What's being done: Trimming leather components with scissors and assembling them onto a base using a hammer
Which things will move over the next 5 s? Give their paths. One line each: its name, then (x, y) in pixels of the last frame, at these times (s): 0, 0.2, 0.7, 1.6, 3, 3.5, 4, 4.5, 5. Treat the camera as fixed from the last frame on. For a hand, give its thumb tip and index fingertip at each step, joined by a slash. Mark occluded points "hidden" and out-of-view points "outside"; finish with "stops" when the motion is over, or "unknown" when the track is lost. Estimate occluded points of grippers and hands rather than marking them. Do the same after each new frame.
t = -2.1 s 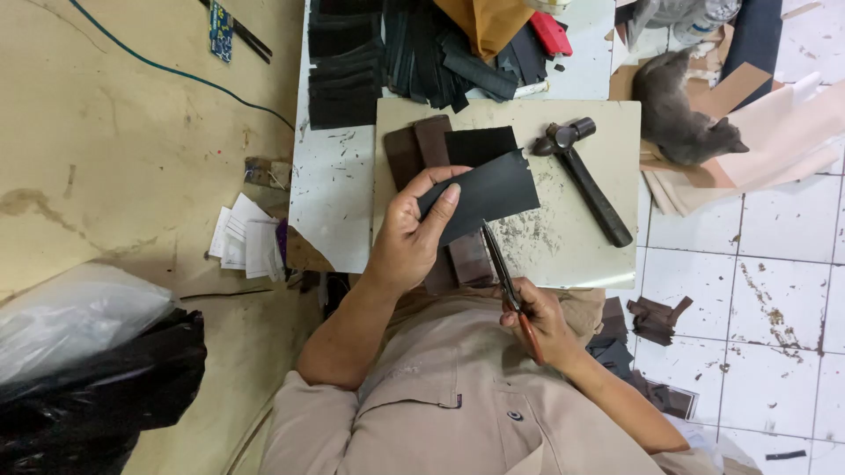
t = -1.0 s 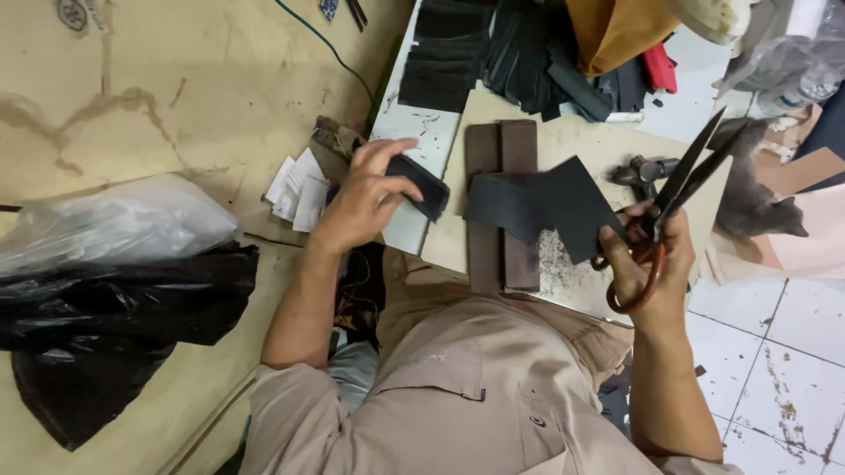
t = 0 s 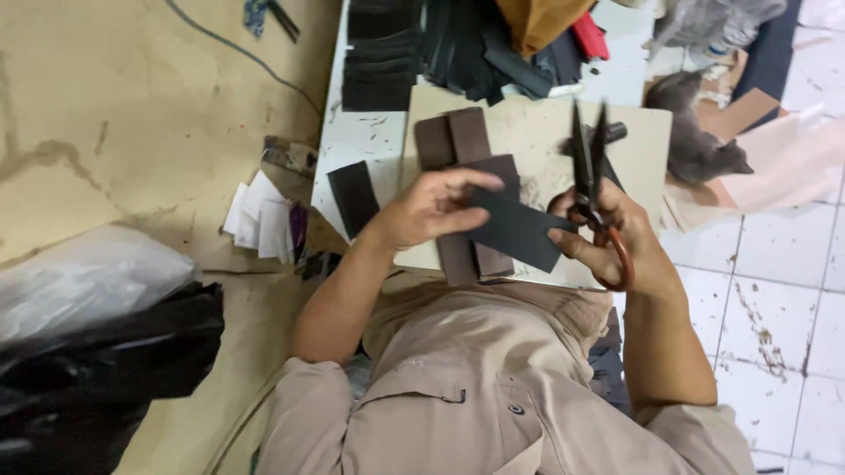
red-handled scissors: (593, 205) (646, 193) (557, 281) (550, 279) (535, 273) (535, 269) (548, 273) (550, 286) (522, 267)
black leather rectangle: (518, 230) (540, 195) (552, 162) (556, 169) (367, 199) (351, 185) stops
black leather rectangle: (465, 196) (465, 196) (465, 196) (465, 196) (465, 196) (465, 196) (482, 196) (503, 163) (463, 165)
left hand: (489, 215)/(499, 176) (525, 183)/(532, 185) (519, 169)/(531, 167) (508, 178)/(520, 173) (343, 183)/(337, 161) (444, 194)/(445, 166) (471, 200)/(465, 178) (495, 160)/(476, 165) (461, 147)/(443, 122)
right hand: (546, 234)/(557, 207) (592, 192)/(616, 178) (554, 297)/(534, 284) (538, 295)/(532, 283) (522, 284)/(523, 278) (520, 281)/(523, 274) (536, 284)/(538, 277) (544, 308)/(533, 298) (528, 261)/(513, 288)

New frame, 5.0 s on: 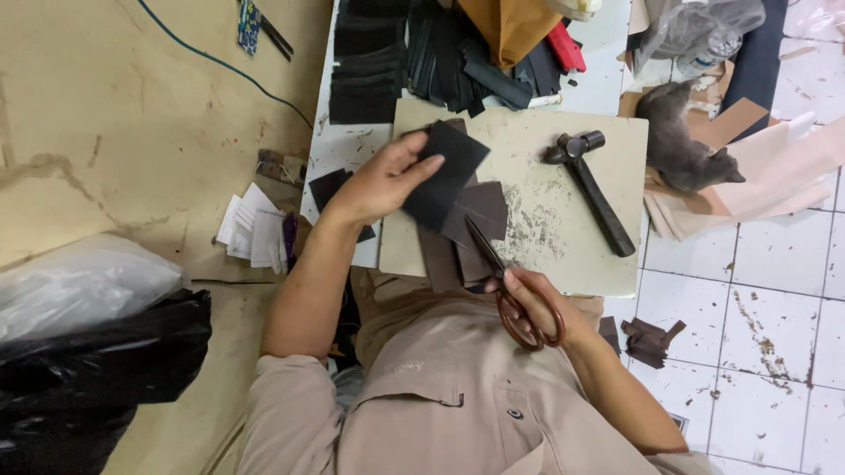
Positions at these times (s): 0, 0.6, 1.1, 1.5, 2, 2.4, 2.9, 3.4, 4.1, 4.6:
red-handled scissors: (502, 274) (514, 296) (510, 294) (507, 293) (507, 292) (506, 291) (517, 276) (526, 270) (541, 276) (552, 286)
black leather rectangle: (441, 175) (453, 201) (452, 206) (453, 204) (454, 203) (452, 202) (349, 181) (333, 192) stops
brown leather rectangle: (467, 226) (467, 226) (467, 226) (467, 226) (467, 226) (467, 226) (467, 226) (467, 226) (469, 228) (472, 200)
left hand: (437, 158)/(424, 135) (458, 186)/(452, 192) (462, 185)/(458, 195) (461, 183)/(458, 191) (464, 184)/(460, 193) (462, 187)/(458, 193) (339, 179)/(344, 168) (309, 229)/(326, 202) (460, 229)/(455, 209) (466, 194)/(463, 179)
right hand: (507, 268)/(494, 295) (510, 314)/(503, 310) (497, 312)/(496, 307) (494, 308)/(493, 300) (496, 307)/(493, 297) (494, 310)/(493, 299) (506, 293)/(508, 288) (510, 282)/(508, 278) (530, 288)/(528, 282) (540, 299)/(532, 290)

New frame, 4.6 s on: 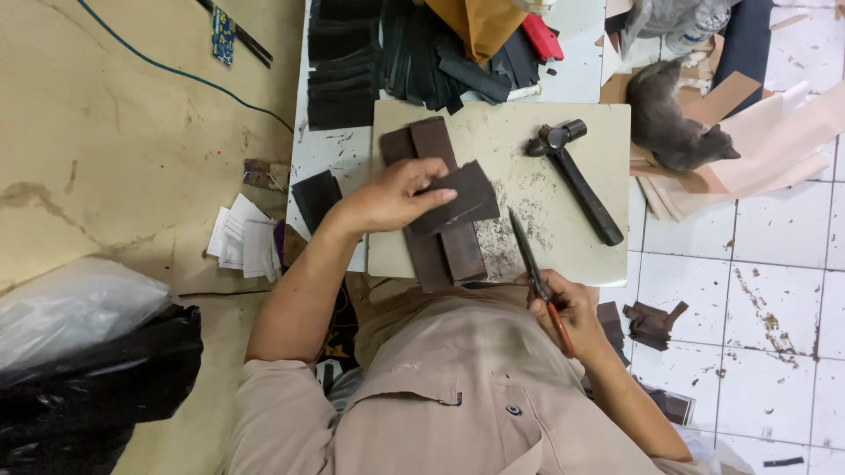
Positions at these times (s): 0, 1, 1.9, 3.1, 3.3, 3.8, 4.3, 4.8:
red-handled scissors: (539, 282) (507, 287) (509, 287) (536, 277) (532, 275) (532, 277) (515, 291) (506, 289)
brown leather rectangle: (456, 199) (462, 201) (449, 190) (314, 205) stops
brown leather rectangle: (476, 201) (476, 201) (476, 201) (470, 199) (471, 200) (470, 201) (457, 182) (464, 198)
left hand: (446, 195)/(444, 180) (459, 191)/(463, 202) (451, 194)/(460, 176) (459, 216)/(444, 188) (459, 215)/(444, 188) (460, 215)/(449, 192) (448, 189)/(446, 188) (461, 209)/(464, 215)
right hand: (527, 296)/(519, 287) (494, 304)/(494, 294) (496, 304)/(496, 292) (522, 289)/(521, 282) (518, 287)/(518, 279) (519, 289)/(517, 277) (506, 309)/(502, 304) (495, 306)/(495, 303)

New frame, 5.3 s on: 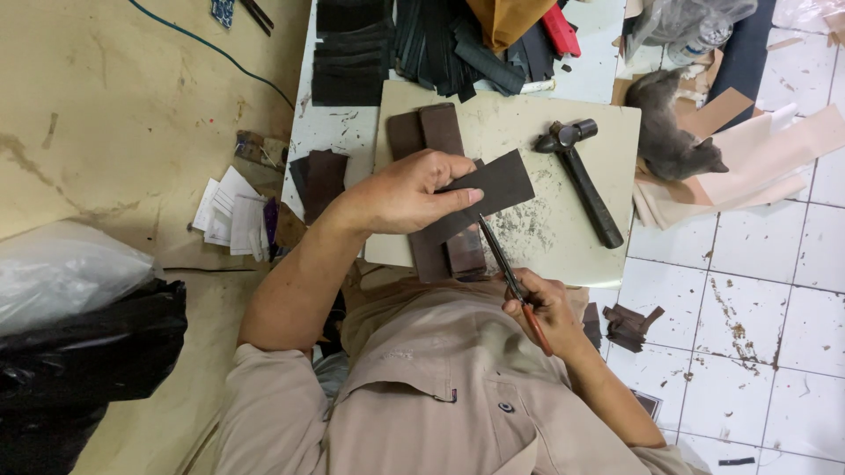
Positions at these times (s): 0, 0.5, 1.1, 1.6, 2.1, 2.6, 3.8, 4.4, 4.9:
red-handled scissors: (512, 282) (511, 281) (512, 275) (506, 274) (526, 259) (535, 258) (524, 274) (511, 279) (508, 278)
brown leather rectangle: (485, 189) (484, 190) (394, 191) (326, 192) (326, 192) (326, 192) hidden hidden hidden
brown leather rectangle: hidden hidden (453, 195) (474, 197) (479, 202) (433, 218) (319, 188) stops
brown leather rectangle: hidden hidden hidden (456, 183) (456, 183) (456, 183) (457, 170) (481, 180) (481, 182)
left hand: (481, 197)/(485, 208) (480, 195)/(490, 206) (368, 170)/(380, 165) (447, 215)/(452, 194) (471, 235)/(451, 204) (437, 212)/(426, 203) (457, 173)/(445, 172) (474, 176)/(482, 155) (472, 181)/(482, 160)
right hand: (501, 301)/(497, 291) (495, 300)/(497, 292) (500, 293)/(503, 289) (492, 288)/(495, 283) (514, 270)/(511, 268) (525, 274)/(517, 271) (513, 290)/(507, 285) (504, 293)/(494, 285) (500, 293)/(493, 281)

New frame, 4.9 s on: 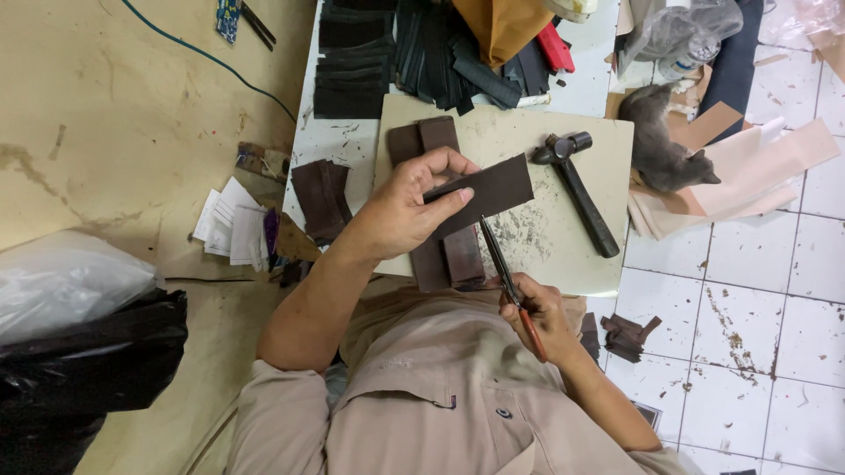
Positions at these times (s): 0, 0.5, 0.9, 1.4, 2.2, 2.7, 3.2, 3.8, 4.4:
red-handled scissors: (507, 286) (505, 285) (505, 284) (530, 220) (503, 169) stops
long brown folded leather base: (445, 247) (445, 247) (445, 247) (445, 247) (445, 247) (406, 199) (431, 161) (435, 153) (434, 149)
brown leather rectangle: (481, 193) (480, 193) (479, 192) (433, 213) (378, 220) (415, 213) (449, 204) stops
left hand: (472, 191)/(482, 171) (472, 192)/(480, 174) (468, 190)/(478, 170) (422, 218)/(431, 203) (380, 229)/(386, 217) (422, 230)/(415, 199) (449, 220)/(447, 197) (458, 219)/(455, 195) (461, 212)/(460, 189)
right hand: (500, 301)/(493, 289) (496, 303)/(492, 289) (492, 302)/(492, 289) (517, 242)/(532, 212) (496, 204)/(507, 174) (465, 239)/(469, 192) (489, 229)/(501, 179) (469, 232)/(503, 175) (469, 231)/(502, 175)

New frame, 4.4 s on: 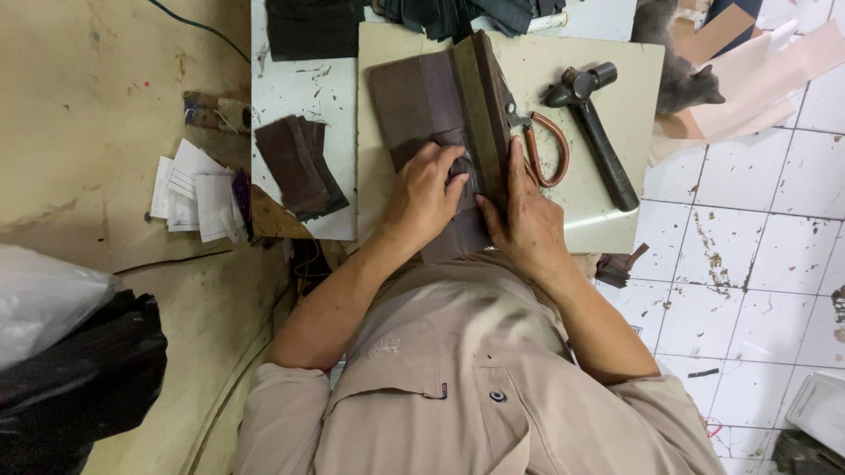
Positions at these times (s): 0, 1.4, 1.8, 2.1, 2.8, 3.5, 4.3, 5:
ball-peen hammer: (597, 132) (597, 132) (597, 132) (597, 132) (597, 132) (597, 132) (614, 124) (647, 161)
long brown folded leather base: (446, 123) (435, 124) (431, 127) (428, 149) (471, 163) (454, 173) (448, 142) (448, 142)
brown leather rectangle: (456, 164) hidden hidden hidden (448, 141) (445, 143) (556, 134) (601, 152)
left hand: (466, 176)/(463, 148) (437, 182)/(441, 149) (440, 197)/(446, 165) (431, 171)/(415, 108) (453, 162)/(446, 126) (449, 162)/(446, 134) (560, 142)/(572, 134) (590, 218)/(598, 180)
right hand: (477, 201)/(518, 133) (421, 246)/(451, 185) (421, 215)/(408, 101) (420, 251)/(437, 139) (504, 215)/(505, 159) (484, 180)/(460, 149) (615, 134)/(626, 112) (655, 171)/(667, 143)

